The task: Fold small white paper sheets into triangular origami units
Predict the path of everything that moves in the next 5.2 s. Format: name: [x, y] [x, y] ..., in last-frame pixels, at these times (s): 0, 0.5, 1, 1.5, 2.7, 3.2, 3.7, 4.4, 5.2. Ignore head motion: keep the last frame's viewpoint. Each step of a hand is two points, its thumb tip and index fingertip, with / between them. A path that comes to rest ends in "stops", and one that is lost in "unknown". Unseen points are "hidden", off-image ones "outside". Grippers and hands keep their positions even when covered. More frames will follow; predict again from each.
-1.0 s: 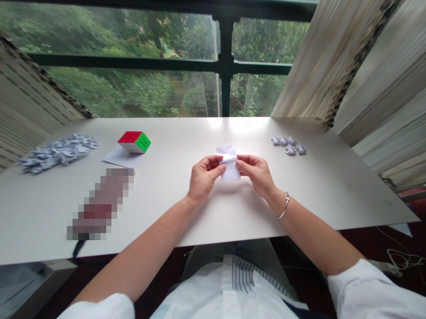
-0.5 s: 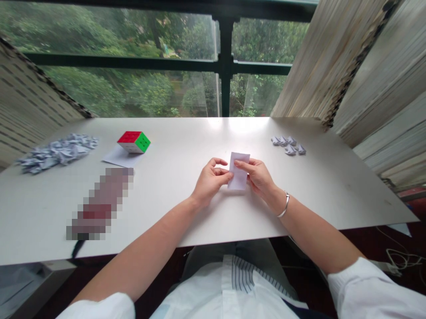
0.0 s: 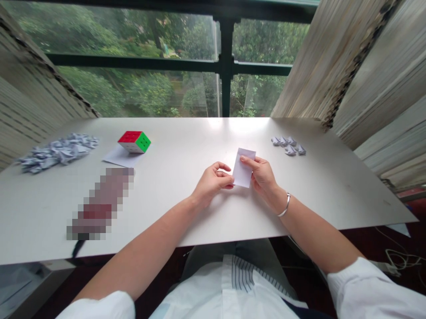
small folded white paper sheet: [244, 168] [236, 176] [231, 181] [231, 181] [243, 171] [241, 169] [248, 162] [231, 166] [233, 169]
left hand: [237, 180]/[230, 173] [230, 165]/[231, 164] [228, 163]/[226, 164] [228, 163]/[225, 165] [236, 179]/[232, 183] [233, 170]/[233, 173] [237, 178]/[232, 183] [228, 164]/[225, 168] [230, 170]/[227, 164]
right hand: [242, 157]/[243, 159] [232, 165]/[231, 167] [233, 165]/[235, 169] [234, 163]/[233, 166] [247, 153]/[247, 154] [248, 152]/[247, 153] [256, 147]/[256, 149] [235, 164]/[236, 166] [240, 164]/[233, 163]

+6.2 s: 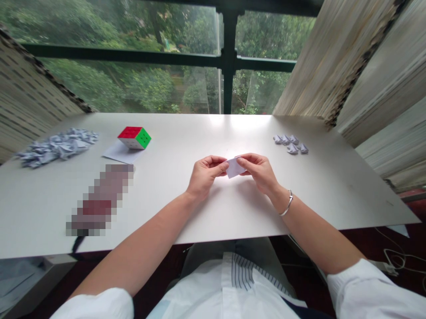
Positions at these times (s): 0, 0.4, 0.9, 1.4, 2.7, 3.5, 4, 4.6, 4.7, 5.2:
small folded white paper sheet: [234, 167] [233, 169] [230, 169] [226, 171] [229, 170] [233, 169] [239, 167] [239, 168] [239, 168] [229, 165]
left hand: [230, 164]/[227, 162] [230, 164]/[225, 163] [229, 163]/[223, 163] [229, 163]/[225, 166] [230, 159]/[224, 161] [228, 162]/[234, 158] [230, 166]/[233, 161] [230, 166]/[232, 162] [230, 167]/[232, 161] [228, 161]/[225, 162]
right hand: [238, 159]/[236, 160] [237, 160]/[236, 161] [232, 166]/[236, 169] [230, 170]/[234, 174] [231, 164]/[238, 170] [239, 166]/[241, 169] [240, 164]/[241, 168] [239, 166]/[241, 169] [239, 166]/[241, 169] [235, 168]/[237, 173]

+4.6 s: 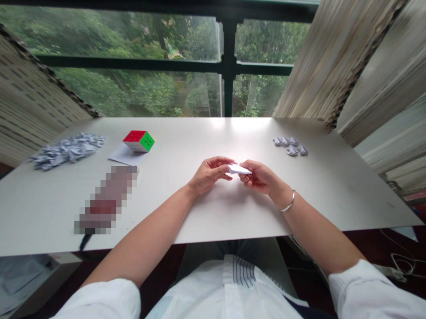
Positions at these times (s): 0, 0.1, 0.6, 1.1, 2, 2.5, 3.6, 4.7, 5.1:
small folded white paper sheet: [239, 169] [239, 170] [230, 167] [226, 166] [234, 165] [236, 158] [225, 157] [229, 158] [229, 160]
left hand: [230, 168]/[232, 164] [230, 169]/[232, 163] [228, 163]/[225, 164] [225, 162]/[222, 161] [231, 163]/[229, 166] [227, 160]/[228, 161] [230, 163]/[230, 159] [234, 167]/[229, 153] [234, 169]/[229, 155]
right hand: [239, 168]/[241, 171] [239, 168]/[241, 170] [235, 170]/[237, 175] [236, 174]/[228, 166] [238, 160]/[239, 164] [239, 160]/[239, 162] [236, 163]/[237, 167] [238, 160]/[242, 163] [237, 162]/[239, 161]

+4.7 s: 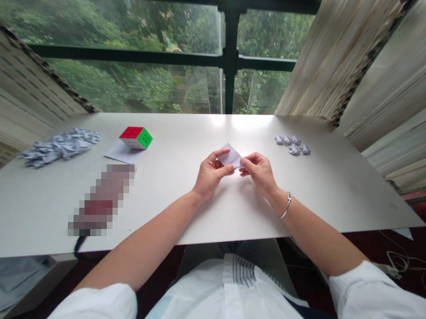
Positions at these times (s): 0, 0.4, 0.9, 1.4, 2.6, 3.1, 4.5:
small folded white paper sheet: [230, 157] [230, 158] [231, 156] [229, 155] [227, 155] [223, 153] [229, 177]
left hand: [236, 166]/[230, 151] [235, 168]/[230, 154] [234, 167]/[226, 148] [236, 166]/[235, 166] [232, 165]/[229, 165] [228, 161]/[227, 162] [231, 166]/[230, 163]
right hand: [240, 159]/[244, 162] [238, 161]/[240, 159] [237, 159]/[240, 163] [237, 160]/[239, 163] [235, 167]/[235, 166] [241, 156]/[243, 158] [237, 168]/[237, 167]

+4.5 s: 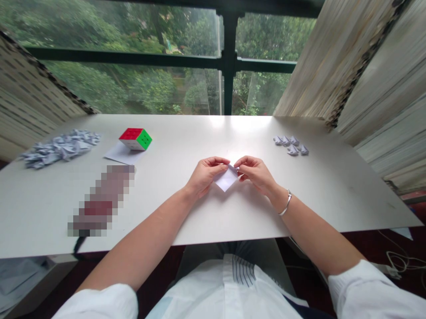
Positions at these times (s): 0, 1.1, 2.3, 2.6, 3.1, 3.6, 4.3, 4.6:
left hand: [230, 167]/[228, 163] [231, 166]/[227, 165] [232, 168]/[229, 170] [235, 169]/[230, 172] [234, 167]/[230, 170] [233, 168]/[228, 170] [234, 170]/[229, 174] [233, 170]/[227, 174]
right hand: [236, 169]/[235, 167] [238, 170]/[233, 169] [231, 168]/[231, 168] [231, 169]/[233, 171] [230, 170]/[234, 174] stops

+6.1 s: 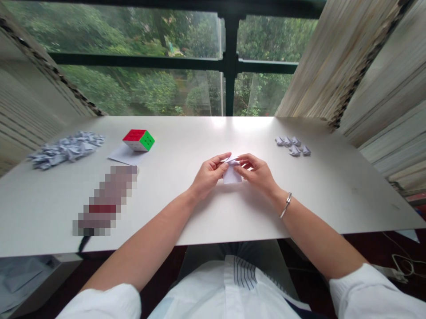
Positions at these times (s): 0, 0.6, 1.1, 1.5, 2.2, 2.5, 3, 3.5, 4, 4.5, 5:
small folded white paper sheet: [232, 172] [234, 171] [234, 165] [236, 168] [237, 176] [239, 176] [235, 177] [233, 178] [233, 181] [233, 182] [229, 172]
left hand: [231, 165]/[231, 154] [234, 169]/[235, 155] [235, 167]/[233, 157] [236, 170]/[232, 161] [234, 172]/[235, 171] [237, 173]/[234, 172] [236, 174]/[230, 173] [237, 172]/[233, 170] [236, 170]/[234, 168] [236, 170]/[231, 171] [228, 162]/[225, 159]
right hand: [234, 167]/[236, 163] [236, 166]/[235, 164] [242, 160]/[241, 161] [242, 160]/[242, 163] [238, 162]/[237, 165] [237, 164]/[235, 165] [235, 169]/[234, 159] [237, 166]/[237, 166] [236, 165]/[238, 169] [236, 165]/[238, 170] [232, 169]/[234, 160]

